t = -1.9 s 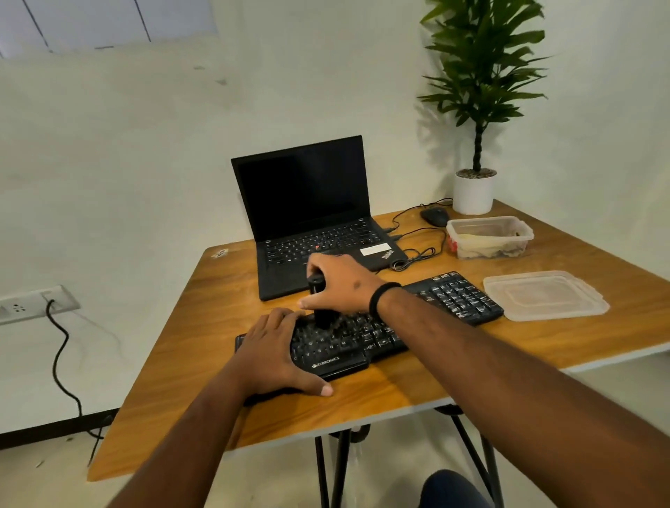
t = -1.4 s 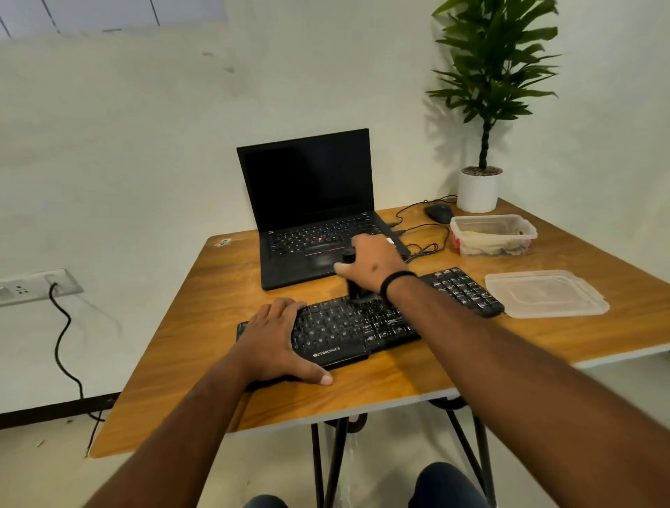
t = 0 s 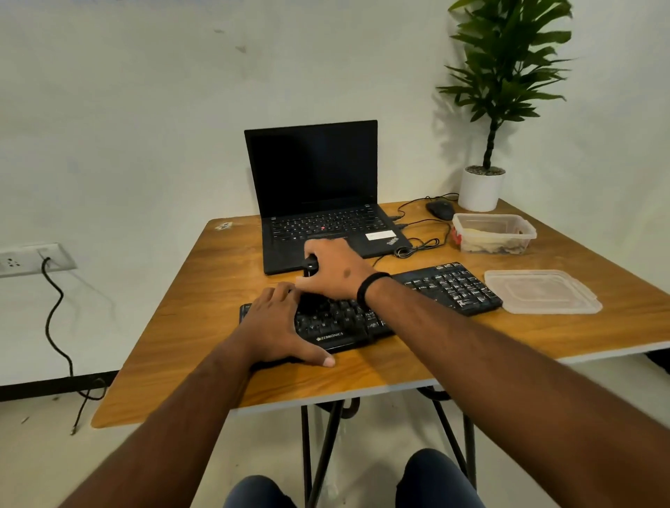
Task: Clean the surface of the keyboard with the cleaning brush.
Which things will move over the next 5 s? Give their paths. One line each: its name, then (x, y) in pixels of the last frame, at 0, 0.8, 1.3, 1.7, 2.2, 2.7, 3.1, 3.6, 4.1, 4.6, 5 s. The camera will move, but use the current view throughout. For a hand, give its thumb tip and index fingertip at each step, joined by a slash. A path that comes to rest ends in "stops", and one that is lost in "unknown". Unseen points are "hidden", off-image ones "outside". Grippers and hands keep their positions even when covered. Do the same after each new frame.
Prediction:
black and grey cleaning brush: (311, 281) (370, 270) (340, 283) (347, 284) (371, 275) (406, 275) (338, 285) (363, 270) (381, 276) (388, 277) (389, 274)
right hand: (296, 279)/(311, 269) (357, 263)/(368, 257) (325, 273)/(338, 268) (333, 273)/(347, 270) (358, 274)/(369, 267) (393, 264)/(408, 259) (320, 276)/(337, 267) (349, 271)/(358, 255) (366, 275)/(373, 262) (372, 275)/(382, 266) (373, 272)/(382, 257)

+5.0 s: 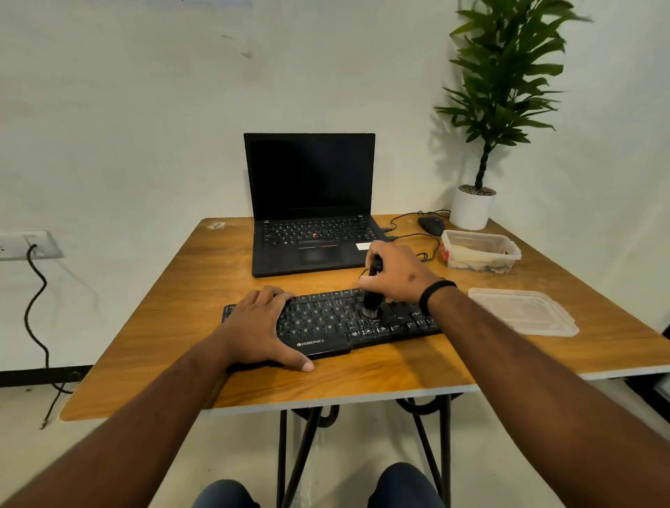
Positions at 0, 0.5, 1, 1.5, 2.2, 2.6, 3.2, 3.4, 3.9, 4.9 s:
black and grey cleaning brush: (374, 285) (382, 289) (364, 283) (351, 291) (346, 301) (345, 302) (339, 306) (353, 301) (321, 313) (376, 294)
left hand: (312, 366)/(294, 291) (330, 362)/(310, 290) (331, 361)/(308, 288) (331, 360)/(308, 286) (331, 361)/(308, 286) (331, 360)/(308, 287) (332, 360)/(308, 288) (331, 360)/(307, 288) (332, 360)/(315, 295) (331, 360)/(307, 288)
right hand: (358, 282)/(368, 268) (368, 286)/(375, 276) (350, 282)/(358, 271) (337, 291)/(342, 279) (333, 308)/(342, 284) (324, 299)/(340, 282) (319, 300)/(337, 288) (333, 295)/(351, 286) (305, 308)/(322, 294) (368, 304)/(368, 283)

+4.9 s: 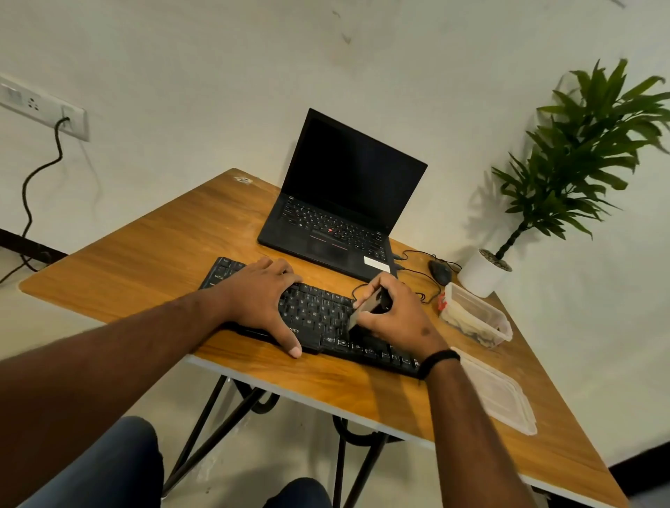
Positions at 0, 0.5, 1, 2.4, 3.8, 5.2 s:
black and grey cleaning brush: (367, 310) (358, 290) (350, 272) (338, 290) (369, 320) (360, 315)
right hand: (356, 316)/(365, 296) (354, 287)/(360, 273) (341, 271)/(353, 255) (333, 276)/(343, 268) (364, 300)/(373, 296) (347, 300)/(373, 298)

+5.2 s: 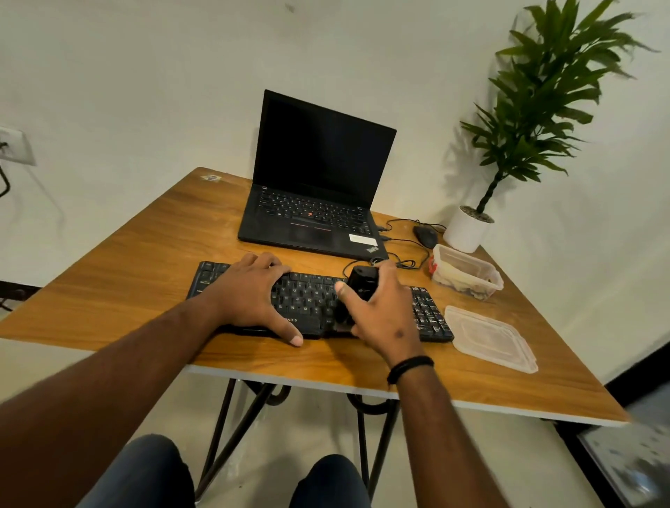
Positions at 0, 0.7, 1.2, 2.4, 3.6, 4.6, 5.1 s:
black and grey cleaning brush: (355, 293) (330, 292) (312, 279) (333, 270) (384, 302) (421, 307) (403, 289)
left hand: (301, 342)/(292, 266) (302, 341)/(292, 266) (303, 341)/(293, 269) (303, 342)/(292, 266) (302, 344)/(294, 267) (346, 346)/(354, 293) (350, 345)/(351, 287)
right hand: (339, 282)/(364, 274) (319, 274)/(342, 271) (297, 271)/(323, 256) (326, 259)/(348, 243) (373, 286)/(401, 275) (416, 297)/(446, 292) (394, 278)/(399, 266)

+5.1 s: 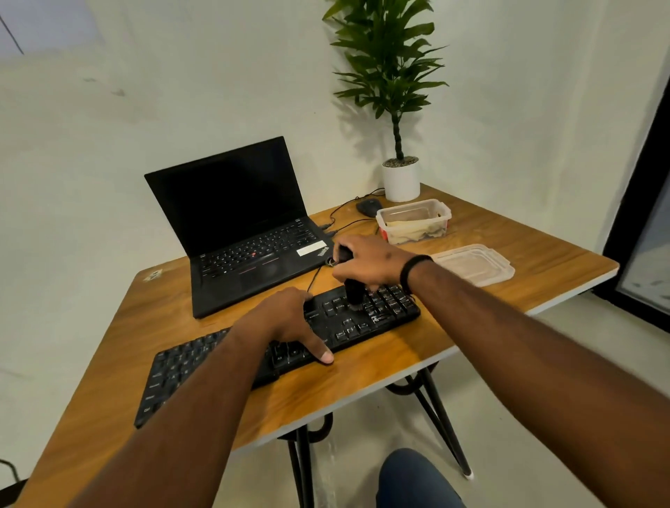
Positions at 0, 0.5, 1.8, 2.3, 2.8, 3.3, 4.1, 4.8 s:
black and grey cleaning brush: (351, 278) (345, 272) (318, 280) (330, 275) (334, 276) (334, 286) (351, 290) (313, 315)
left hand: (332, 357)/(314, 301) (331, 357)/(311, 296) (331, 358)/(307, 305) (332, 358)/(310, 295) (333, 358)/(308, 296) (335, 360)/(312, 301) (336, 359)/(311, 300) (333, 362)/(322, 324)
right hand: (336, 274)/(336, 260) (332, 277)/(335, 257) (307, 292)/(308, 267) (312, 261)/(339, 256) (318, 257)/(339, 251) (314, 272)/(337, 267) (333, 276)/(354, 266) (291, 303)/(314, 295)

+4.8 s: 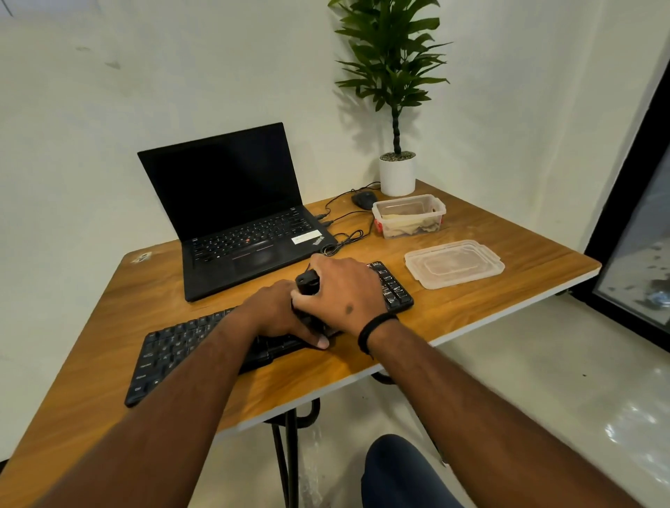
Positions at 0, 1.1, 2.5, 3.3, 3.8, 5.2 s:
black and grey cleaning brush: (310, 300) (347, 282) (321, 309) (343, 217) (331, 234) (357, 239)
left hand: (328, 346)/(317, 310) (327, 342)/(308, 286) (324, 343)/(313, 304) (325, 307)/(304, 253) (326, 305)/(308, 254) (326, 310)/(310, 261)
right hand: (289, 286)/(312, 280) (335, 300)/(340, 277) (311, 316)/(313, 302) (333, 213)/(343, 209) (318, 223)/(327, 227) (341, 227)/(351, 230)

